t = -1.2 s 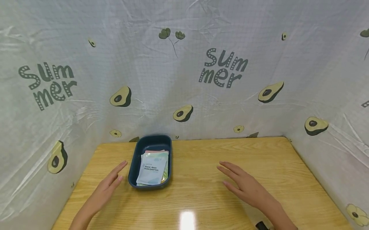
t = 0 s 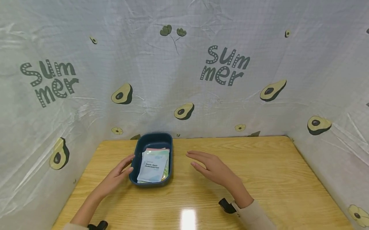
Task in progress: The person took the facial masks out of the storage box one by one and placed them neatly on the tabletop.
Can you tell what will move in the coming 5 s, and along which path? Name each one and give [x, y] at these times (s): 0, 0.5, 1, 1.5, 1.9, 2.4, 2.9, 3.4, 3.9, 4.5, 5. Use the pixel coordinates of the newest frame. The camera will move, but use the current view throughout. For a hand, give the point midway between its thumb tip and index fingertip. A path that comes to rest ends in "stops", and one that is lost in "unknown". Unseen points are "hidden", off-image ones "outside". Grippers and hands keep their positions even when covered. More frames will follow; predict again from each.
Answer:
small light blue facial mask packet: [152, 167] [152, 167] [152, 167] [152, 167] [152, 167] [152, 167] [152, 167] [152, 168] [152, 169] [152, 168] [160, 160]
right hand: [187, 159] [172, 155] [160, 150] [151, 145] [145, 146] [145, 154] [147, 159] [146, 160] [143, 160] [144, 161] [155, 154]

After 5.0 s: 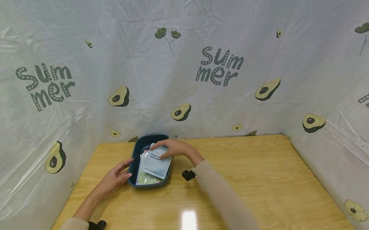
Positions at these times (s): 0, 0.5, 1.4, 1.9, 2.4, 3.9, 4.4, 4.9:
small light blue facial mask packet: [157, 161] [169, 149] [185, 149] [193, 148] [196, 146] [189, 149] stops
right hand: [153, 155] [169, 145] [188, 147] [198, 145] [199, 142] [191, 147] [191, 144] [174, 143]

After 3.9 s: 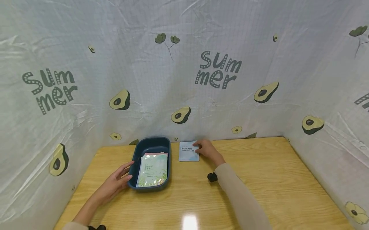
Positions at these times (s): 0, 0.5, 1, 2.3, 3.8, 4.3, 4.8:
right hand: [192, 149] [192, 146] [175, 145] [143, 153] [146, 160] [148, 161] [150, 162]

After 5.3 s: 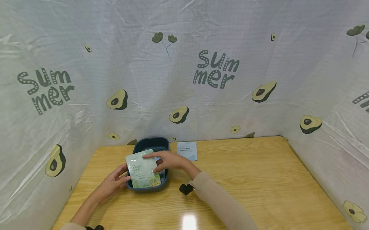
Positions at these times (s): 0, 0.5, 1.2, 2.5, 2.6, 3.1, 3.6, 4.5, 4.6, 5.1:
green floral facial mask packet: [144, 169] [143, 169] [151, 162] [195, 149] [199, 150] [210, 150] [215, 149] [211, 151] stops
right hand: [145, 165] [142, 167] [151, 157] [196, 146] [200, 146] [211, 148] [217, 145] [212, 147] stops

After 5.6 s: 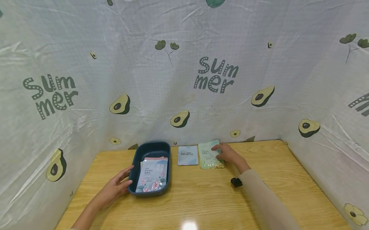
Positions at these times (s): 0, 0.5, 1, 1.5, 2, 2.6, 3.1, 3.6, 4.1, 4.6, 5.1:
right hand: [211, 154] [212, 154] [202, 147] [187, 147] [178, 148] [167, 151] [156, 156] [150, 157] [147, 157] [145, 160] [146, 163]

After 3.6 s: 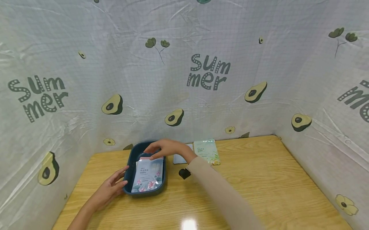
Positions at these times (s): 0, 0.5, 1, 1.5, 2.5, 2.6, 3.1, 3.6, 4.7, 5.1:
right hand: [145, 157] [142, 157] [140, 160] [140, 163] [143, 165] [143, 164] [142, 162] [144, 161] [145, 164] [143, 168]

